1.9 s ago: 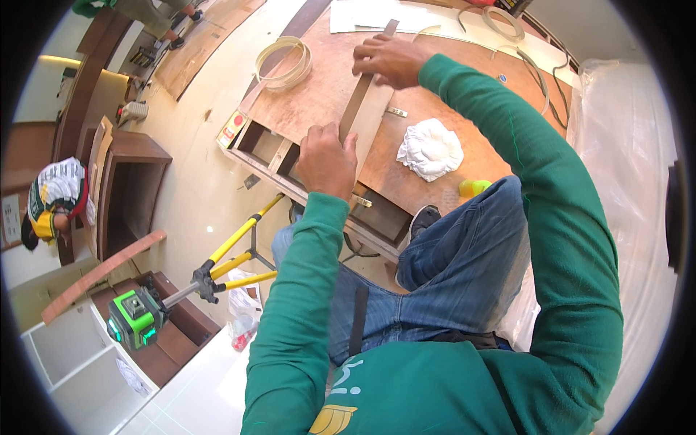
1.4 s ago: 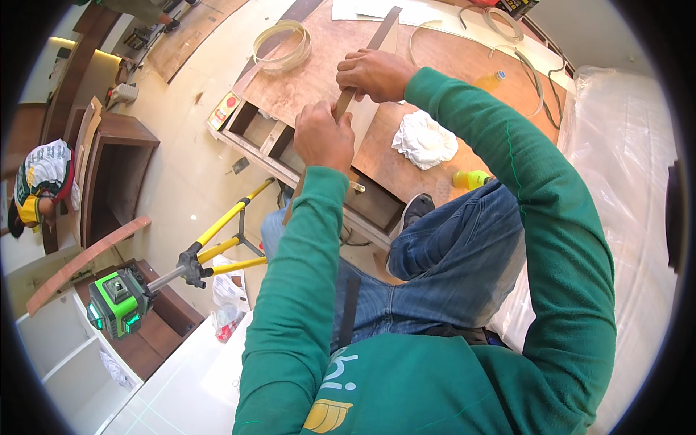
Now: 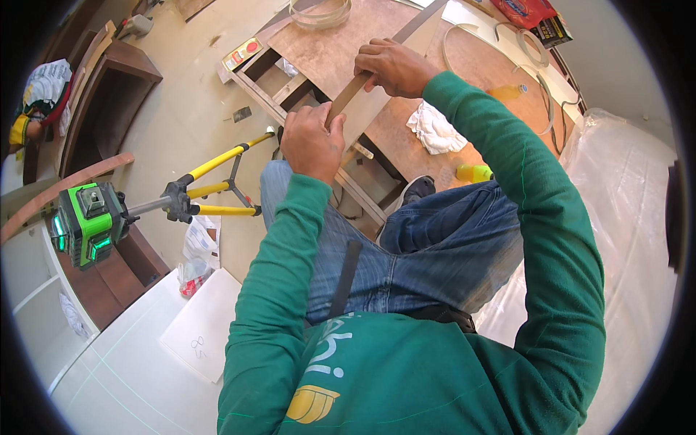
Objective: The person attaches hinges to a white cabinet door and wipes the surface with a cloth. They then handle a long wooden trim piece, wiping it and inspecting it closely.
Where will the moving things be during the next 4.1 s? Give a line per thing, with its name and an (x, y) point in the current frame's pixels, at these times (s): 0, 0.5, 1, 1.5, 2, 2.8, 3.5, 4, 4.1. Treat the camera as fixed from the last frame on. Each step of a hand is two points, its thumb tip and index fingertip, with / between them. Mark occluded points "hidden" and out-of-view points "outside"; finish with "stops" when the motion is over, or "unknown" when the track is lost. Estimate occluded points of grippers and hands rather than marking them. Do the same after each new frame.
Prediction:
long wooden panel with brown edge trim: (368, 91) (367, 95) (354, 111) (367, 101) (407, 70) (383, 92) (377, 88) (399, 70) (402, 69)
left hand: (341, 118)/(330, 105) (337, 140)/(317, 119) (323, 152)/(304, 139) (322, 151)/(306, 138) (350, 136)/(337, 124) (377, 108)/(362, 91) (362, 97)/(349, 92) (398, 59)/(383, 57) (399, 56)/(386, 56)
right hand: (369, 83)/(366, 74) (352, 105)/(336, 94) (353, 101)/(343, 96) (357, 105)/(345, 98) (359, 130)/(341, 116) (398, 78)/(384, 64) (380, 79)/(369, 68) (410, 39)/(398, 33) (412, 39)/(403, 35)

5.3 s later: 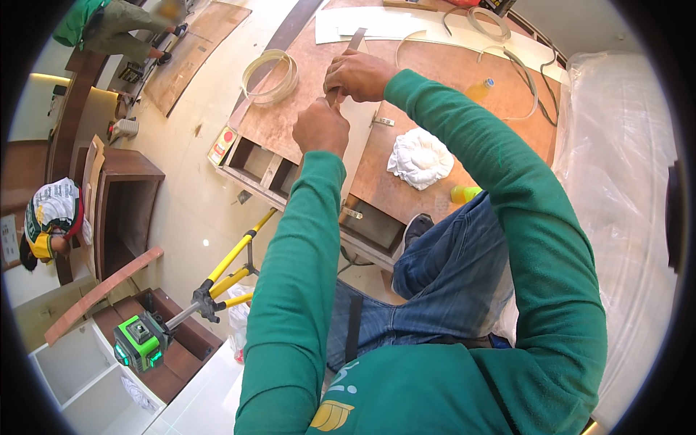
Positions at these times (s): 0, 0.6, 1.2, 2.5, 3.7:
long wooden panel with brown edge trim: (353, 122) (365, 106) (365, 106) (350, 137) (337, 156)
white cloth: (420, 158) (420, 158) (420, 158) (423, 154) (314, 152)
left hand: (334, 110)/(326, 113) (360, 79)/(344, 87) (363, 76)/(353, 83) (320, 240)/(308, 212) (320, 237)/(314, 223)
right hand: (347, 94)/(334, 90) (364, 57)/(353, 52) (374, 55)/(363, 52) (419, 157)/(428, 149) (316, 159)/(331, 137)

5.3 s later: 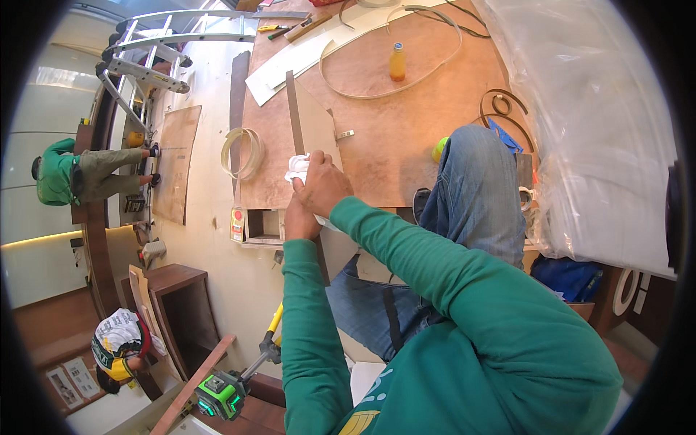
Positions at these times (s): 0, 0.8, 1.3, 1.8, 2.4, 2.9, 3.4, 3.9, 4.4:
long wooden panel with brown edge trim: (315, 147) (316, 161) (321, 156) (323, 168) (325, 161) (325, 155) (317, 152) stops
white cloth: (301, 174) (330, 137) (342, 129) (370, 163) (370, 163) (370, 163) (370, 163) (371, 175) (302, 168)
left hand: (326, 195)/(314, 185) (330, 191)/(307, 169) (333, 186)/(315, 160) (300, 103)/(291, 104) (295, 97)/(288, 99) (296, 96)/(286, 98) (304, 121)/(285, 118) (339, 225)/(325, 203) (334, 189)/(320, 174)
right hand: (298, 182)/(316, 162) (315, 118)/(322, 99) (324, 115)/(317, 97) (326, 108)/(326, 103) (298, 84)/(292, 89) (299, 83)/(289, 88) (297, 89)/(280, 79) (379, 173)/(387, 151) (319, 137)/(325, 106)

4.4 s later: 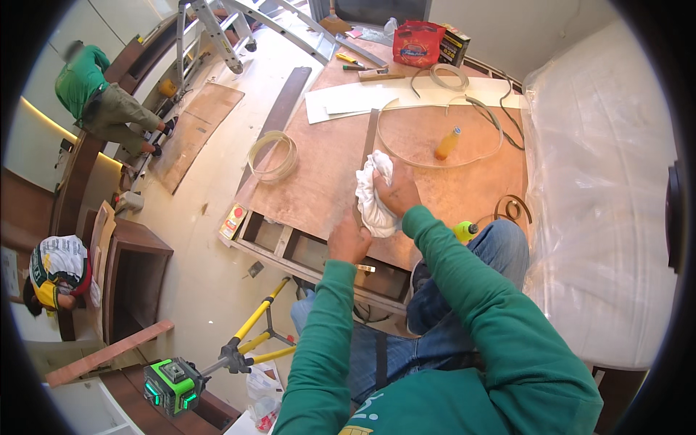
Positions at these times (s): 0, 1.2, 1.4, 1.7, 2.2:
long wooden panel with brown edge trim: (363, 185) (365, 201) (363, 192) (366, 190) (371, 191)
white cloth: (375, 196) (359, 153) (362, 180) (372, 172) (378, 139)
left hand: (364, 228)/(354, 210) (376, 237)/(363, 212) (374, 238)/(364, 221) (377, 239)/(362, 212) (379, 239)/(364, 211)
right hand: (375, 177)/(388, 154) (368, 132)/(383, 131) (374, 162)/(388, 159) (376, 155)/(396, 150) (377, 115)/(395, 117)

